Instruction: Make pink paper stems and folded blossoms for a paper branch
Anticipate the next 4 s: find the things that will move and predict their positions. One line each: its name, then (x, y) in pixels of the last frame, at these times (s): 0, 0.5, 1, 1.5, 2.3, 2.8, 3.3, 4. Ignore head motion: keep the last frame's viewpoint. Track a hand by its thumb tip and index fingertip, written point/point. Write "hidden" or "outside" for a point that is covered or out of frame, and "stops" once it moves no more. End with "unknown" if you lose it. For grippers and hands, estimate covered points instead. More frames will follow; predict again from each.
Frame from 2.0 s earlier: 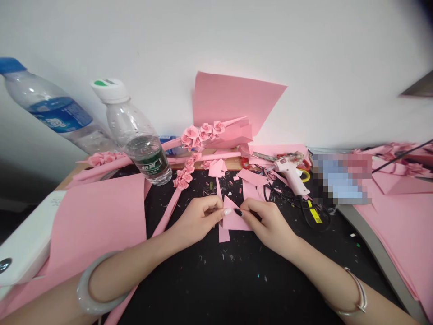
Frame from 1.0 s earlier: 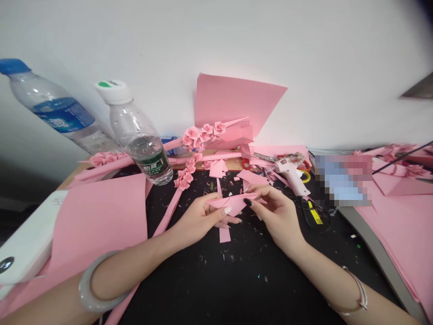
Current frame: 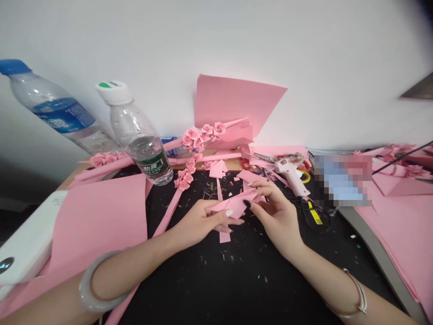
small folded pink paper: (234, 204) (232, 206) (230, 207) (229, 204) (231, 209) (232, 216) stops
left hand: (235, 210)/(241, 208) (234, 209)/(241, 206) (233, 206)/(239, 212) (235, 214)/(239, 209) (237, 223)/(241, 220) (239, 229)/(243, 229) (240, 231)/(242, 229) (242, 235)/(244, 233)
right hand: (251, 201)/(253, 199) (249, 207)/(238, 204) (249, 213)/(233, 210) (248, 209)/(241, 186) (245, 208)/(243, 219) (238, 212)/(243, 233) (236, 216)/(240, 233) (236, 216)/(240, 237)

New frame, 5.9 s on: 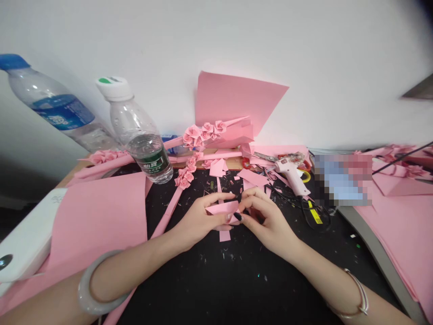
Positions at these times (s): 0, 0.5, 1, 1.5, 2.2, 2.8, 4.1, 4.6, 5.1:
small folded pink paper: (225, 210) (228, 213) (228, 214) (228, 212) (228, 211) (229, 218) (228, 211) (230, 203) (232, 203)
left hand: (236, 216)/(237, 196) (236, 216)/(241, 201) (236, 223)/(243, 204) (237, 220)/(238, 199) (237, 219)/(237, 200) (241, 225)/(238, 219) (240, 219)/(237, 210) (236, 216)/(232, 198) (235, 213)/(236, 203)
right hand: (241, 213)/(239, 217) (243, 209)/(245, 215) (240, 208)/(246, 214) (239, 206)/(246, 214) (239, 209)/(249, 223) (238, 210)/(251, 225) (238, 211)/(240, 227) (241, 208)/(244, 225) (244, 204)/(247, 223)

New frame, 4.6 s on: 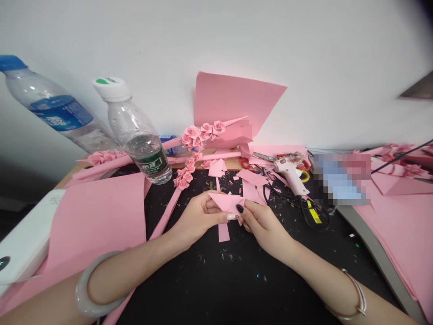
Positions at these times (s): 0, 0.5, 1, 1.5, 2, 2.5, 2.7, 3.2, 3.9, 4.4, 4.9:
small folded pink paper: (229, 203) (231, 203) (232, 211) (231, 211) (226, 208) (228, 208) (231, 217) (230, 218) (231, 226) (233, 219) (234, 212)
left hand: (235, 216)/(231, 198) (234, 213)/(235, 203) (234, 212)/(238, 218) (232, 206)/(240, 213) (234, 211)/(238, 208) (237, 219)/(237, 220) (240, 226)/(239, 234) (239, 229)/(240, 235) (238, 229)/(234, 239) unknown
right hand: (240, 208)/(243, 225) (242, 204)/(246, 223) (243, 209)/(235, 198) (248, 210)/(234, 205) (247, 214)/(230, 211) (249, 213)/(236, 205) (243, 214)/(246, 224) (240, 215)/(250, 229) (237, 218)/(241, 229) (267, 149)/(259, 154) (242, 211)/(242, 218)

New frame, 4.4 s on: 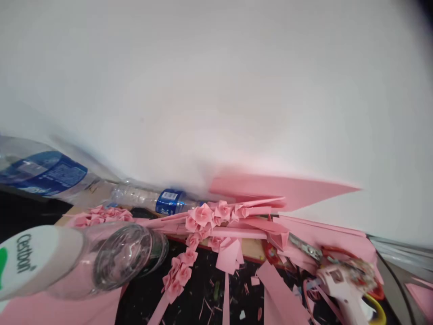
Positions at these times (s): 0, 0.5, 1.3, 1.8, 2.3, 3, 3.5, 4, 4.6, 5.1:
right hand: (319, 276)/(301, 276) outside outside outside outside outside outside outside outside outside

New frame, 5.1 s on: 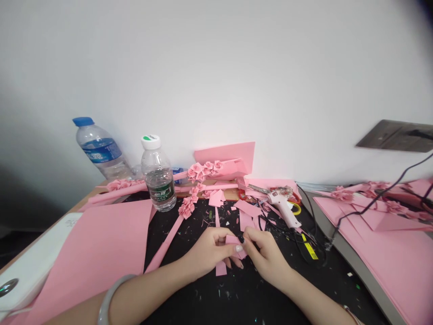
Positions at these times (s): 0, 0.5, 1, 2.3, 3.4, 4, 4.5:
small folded pink paper: (235, 246) (235, 244) (235, 229) (232, 235) (236, 232) (236, 232) (234, 235)
left hand: (244, 248)/(241, 251) (243, 247)/(238, 252) (232, 233)/(235, 215) (226, 236)/(239, 224) (238, 229)/(237, 239) (237, 228)/(234, 242) (240, 234)/(235, 246)
right hand: (242, 237)/(253, 253) (241, 237)/(252, 253) (243, 233)/(243, 239) (239, 238)/(235, 237) (241, 229)/(240, 231) (241, 231)/(239, 231) (240, 232)/(239, 236)

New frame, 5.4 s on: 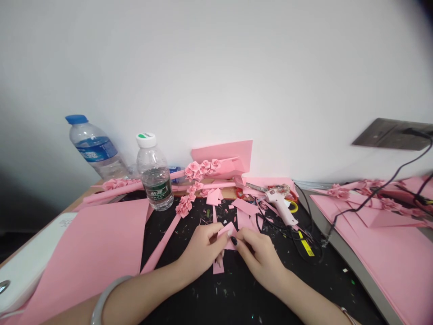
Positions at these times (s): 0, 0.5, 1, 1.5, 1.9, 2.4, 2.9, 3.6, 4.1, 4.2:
small folded pink paper: (229, 236) (225, 235) (234, 234) (232, 226) (234, 226) (234, 228) (233, 235) (228, 232) stops
left hand: (232, 229)/(225, 244) (227, 225)/(213, 243) (230, 234)/(229, 258) (228, 223)/(231, 223) (231, 229)/(233, 241) (232, 232)/(239, 236) (238, 236)/(243, 235) (232, 227)/(237, 228) stops
right hand: (237, 238)/(242, 250) (238, 239)/(243, 251) (235, 245)/(240, 257) (241, 231)/(240, 251) (239, 236)/(236, 220) (244, 233)/(235, 220) (246, 231)/(235, 225) (243, 237)/(231, 228) (243, 242)/(228, 223) (243, 238)/(231, 222)

